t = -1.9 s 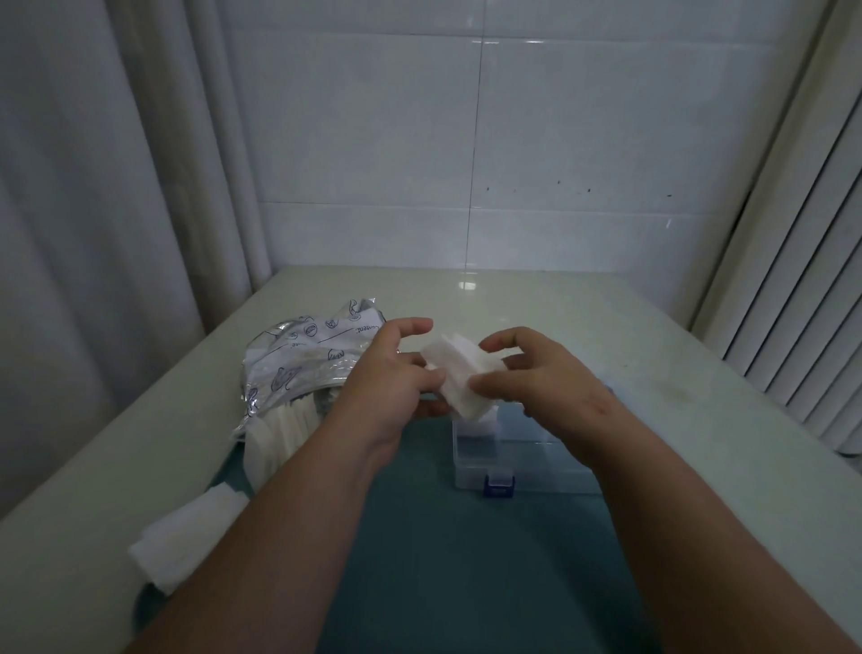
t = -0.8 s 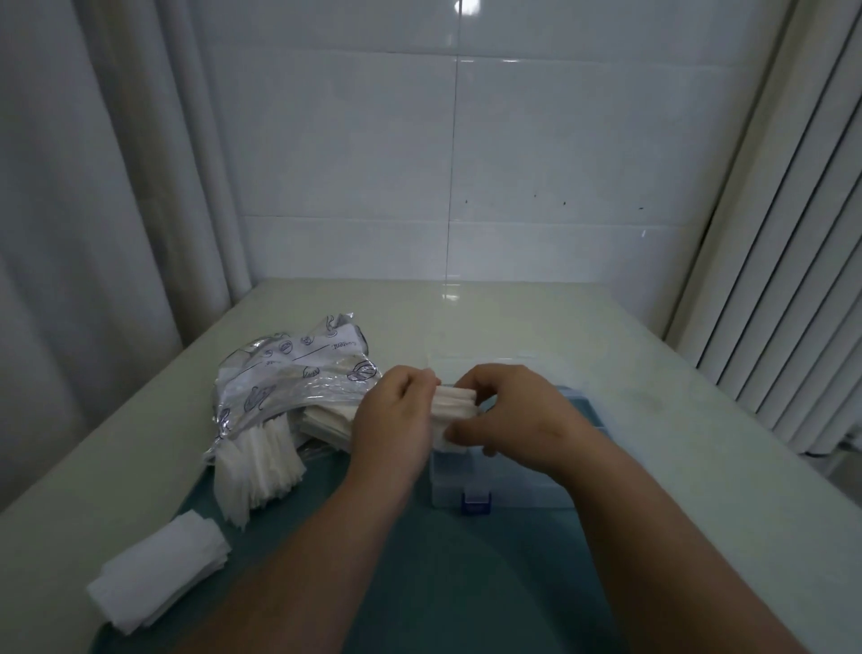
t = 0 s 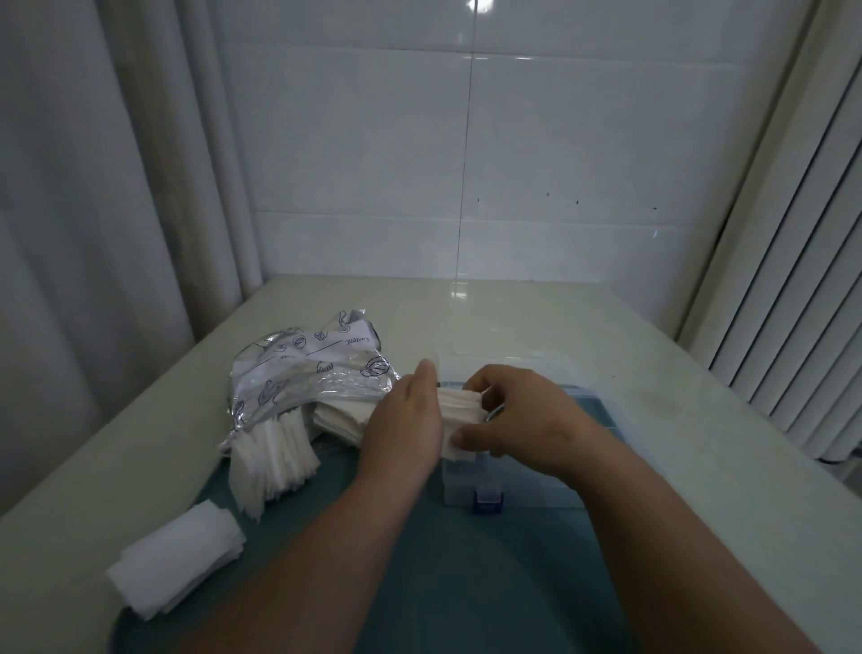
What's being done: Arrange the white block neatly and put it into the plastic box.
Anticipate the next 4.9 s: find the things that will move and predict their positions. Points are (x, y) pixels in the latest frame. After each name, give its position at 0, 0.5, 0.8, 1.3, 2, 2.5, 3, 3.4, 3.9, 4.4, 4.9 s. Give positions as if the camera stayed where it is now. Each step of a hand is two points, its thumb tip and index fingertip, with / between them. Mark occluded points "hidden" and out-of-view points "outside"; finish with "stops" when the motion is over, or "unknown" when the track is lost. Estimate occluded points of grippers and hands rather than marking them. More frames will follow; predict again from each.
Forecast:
stack of white cotton pads: (458, 411) (450, 399) (457, 394) (457, 390) (453, 412) (458, 373) (459, 368) (489, 368) (513, 395) (510, 419) (507, 422)
left hand: (427, 357)/(439, 380) (416, 337)/(437, 367) (424, 346)/(436, 358) (433, 348)/(436, 385) (413, 356)/(429, 389) (425, 352)/(447, 371) (450, 365)/(431, 334) (464, 367)/(483, 358) (497, 382)/(503, 380) (489, 398)/(495, 390) (488, 408)/(492, 401)
right hand: (448, 436)/(456, 395) (452, 409)/(457, 388) (461, 383)/(457, 390) (447, 414)/(461, 392) (446, 429)/(450, 400) (460, 382)/(464, 381) (483, 367)/(492, 355) (509, 367)/(505, 366) (510, 389)/(521, 391) (512, 412)/(517, 409) (514, 410)/(511, 409)

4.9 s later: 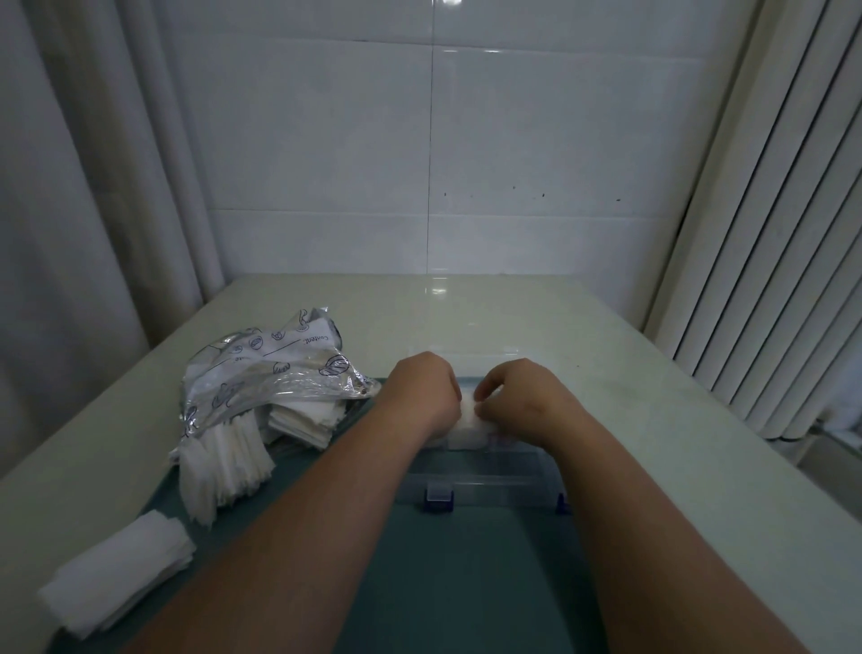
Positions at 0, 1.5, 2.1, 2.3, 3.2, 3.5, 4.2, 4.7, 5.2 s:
stack of white cotton pads: (469, 414) (450, 433) stops
stack of white cotton pads: (117, 573) (117, 573) (117, 573) (117, 573) (151, 499) (246, 417) (412, 382) (411, 400) (400, 408)
thin white cotton pad: hidden hidden hidden (192, 489) (229, 413) (365, 367) (421, 378) hidden hidden
left hand: (450, 401)/(456, 394) (406, 370)/(416, 357) (188, 434)/(208, 411) (151, 489)/(166, 474) (200, 482)/(160, 471) (238, 409)/(254, 390) (393, 393)/(400, 383) (410, 389)/(411, 379) (376, 349)/(390, 357)
right hand: (476, 402)/(474, 402) (444, 363)/(429, 352) (280, 422)/(266, 411) (226, 461)/(226, 435) (251, 413)/(256, 416) (372, 365)/(372, 358) (423, 370)/(430, 361) (432, 380)/(429, 360) (418, 415)/(422, 394)

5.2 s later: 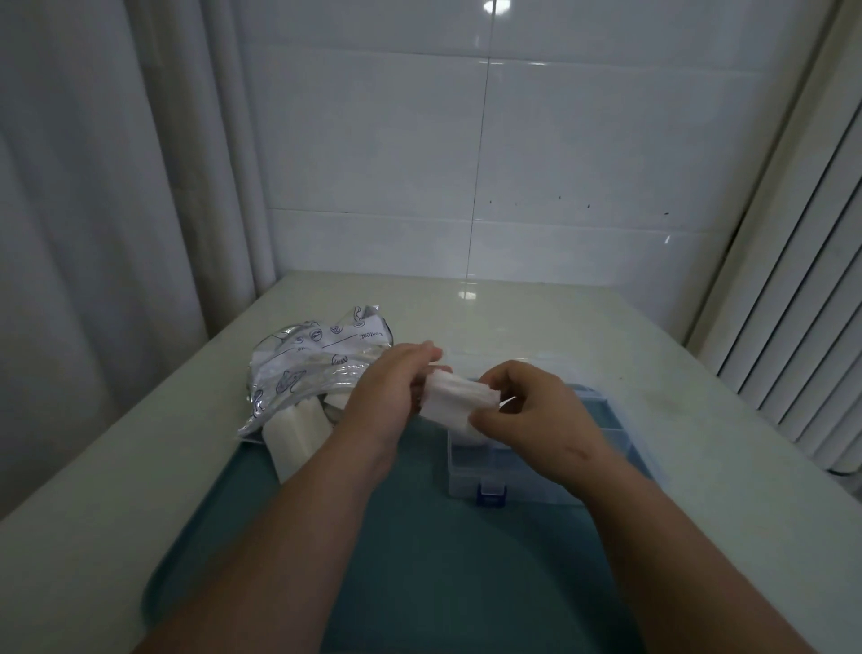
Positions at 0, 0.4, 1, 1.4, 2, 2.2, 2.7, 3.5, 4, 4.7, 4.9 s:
stack of white cotton pads: (458, 403) (466, 413) (461, 418) (459, 408) (457, 407) (477, 377) (454, 383) (462, 381) (456, 412) (500, 358) (538, 351)
left hand: (436, 347)/(447, 355) (444, 363)/(456, 386) (433, 363)/(445, 389) (429, 359)/(443, 381) (419, 348)/(446, 378) (443, 350)/(462, 362) (454, 360)/(455, 341) (443, 375)/(438, 336) (429, 366)/(446, 365) (493, 358)/(466, 336) (524, 348)/(516, 347)
right hand: (470, 413)/(476, 392) (455, 419)/(471, 385) (466, 408)/(455, 390) (452, 421)/(463, 363) (456, 407)/(475, 376) (482, 376)/(507, 354) (475, 378)/(473, 377) (462, 382)/(482, 355) (457, 412)/(464, 382) (522, 351)/(531, 356) (548, 346)/(558, 346)

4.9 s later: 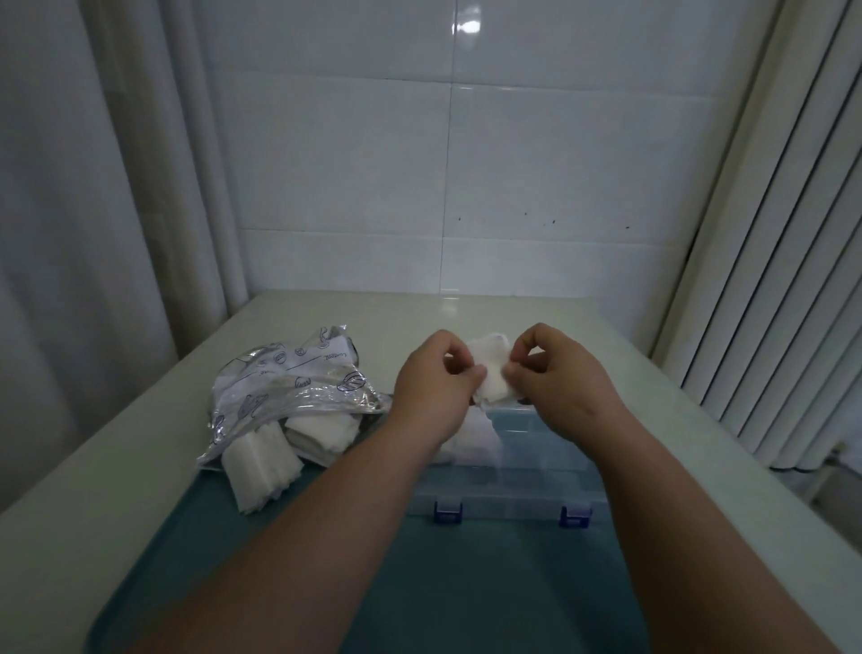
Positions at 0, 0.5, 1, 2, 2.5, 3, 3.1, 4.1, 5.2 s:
stack of white cotton pads: (492, 368) (529, 416) (522, 428) (520, 435) (496, 448) stops
stack of white cotton pads: (261, 465) (261, 465) (261, 465) (261, 465) (261, 465) (261, 465) (267, 467) (265, 415) (392, 373)
printed silver foil bag: (288, 386) (288, 386) (288, 386) (288, 386) (288, 386) (309, 375) (307, 375) (311, 369) (274, 393)
left hand: (481, 365)/(473, 365) (514, 391)/(515, 394) (513, 412)/(500, 403) (502, 423)/(499, 417) (419, 407)/(442, 396) (232, 426)/(309, 420) (230, 444)/(309, 428) (269, 439)/(256, 402) (402, 375)/(390, 354)
right hand: (504, 363)/(513, 362) (529, 400)/(526, 401) (529, 422)/(519, 417) (531, 419)/(519, 399) (498, 383)/(493, 373) (381, 405)/(371, 400) (369, 416)/(359, 410) (336, 434)/(329, 420) (456, 427)/(452, 370)

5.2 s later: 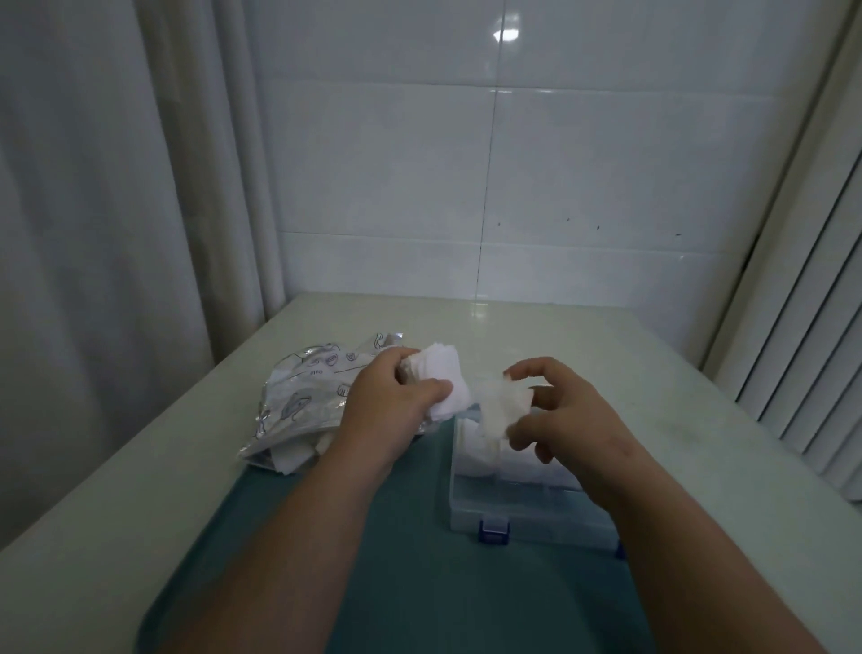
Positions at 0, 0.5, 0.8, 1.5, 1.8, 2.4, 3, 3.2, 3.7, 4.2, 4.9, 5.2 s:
stack of white cotton pads: (438, 380) (475, 399) (477, 402) (474, 398) (476, 403) (473, 408) (478, 401) (479, 404) (485, 407) (529, 403) (623, 431) (623, 453)
left hand: (447, 382)/(435, 360) (457, 405)/(445, 359) (469, 408)/(458, 367) (471, 406)/(456, 361) (476, 406)/(458, 364) (474, 406)/(457, 365) (469, 412)/(452, 365) (474, 412)/(453, 366) (471, 405)/(462, 357) (522, 394)/(498, 375) (599, 415)/(602, 409) (598, 428)/(603, 422)
right hand: (503, 439)/(500, 379) (509, 384)/(501, 383) (504, 383)/(497, 381) (499, 383)/(504, 381) (498, 392)/(502, 388) (483, 406)/(496, 398) (514, 380)/(510, 387) (500, 389)/(505, 396) (492, 404)/(513, 410) (539, 397)/(547, 390) (621, 406)/(625, 409) (616, 425)/(621, 425)

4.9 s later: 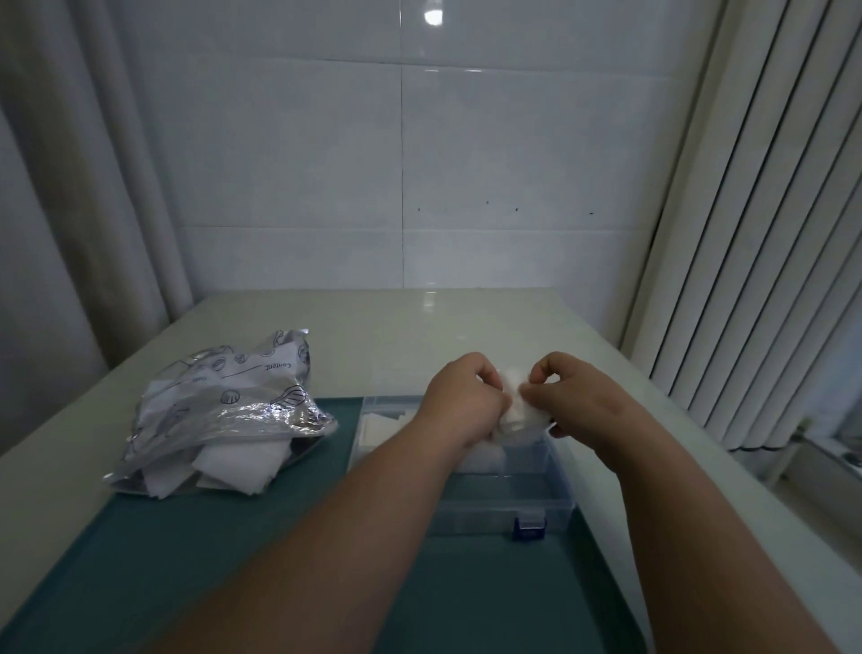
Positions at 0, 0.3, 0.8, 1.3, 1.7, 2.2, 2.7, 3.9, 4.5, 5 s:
stack of white cotton pads: (520, 411) (523, 433) (523, 449) (519, 442) (515, 443) (512, 441) (502, 440) stops
printed silver foil bag: (222, 403) (222, 403) (222, 403) (222, 403) (222, 403) (222, 403) (222, 403) (260, 380) (269, 377) (271, 380)
left hand: (501, 397)/(502, 391) (502, 410)/(507, 404) (515, 428)/(503, 420) (514, 433)/(498, 416) (506, 430)/(492, 415) (498, 428)/(488, 420) (443, 398)/(444, 385) (218, 445)/(246, 412) (223, 405)/(230, 397) (214, 415)/(229, 405)
right hand: (521, 386)/(526, 388) (518, 405)/(524, 405) (516, 428)/(533, 426) (526, 427)/(531, 424) (525, 424)/(510, 418) (514, 418)/(523, 417) (488, 390)/(484, 382) (288, 452)/(275, 439) (234, 462)/(251, 404) (248, 479)/(254, 446)

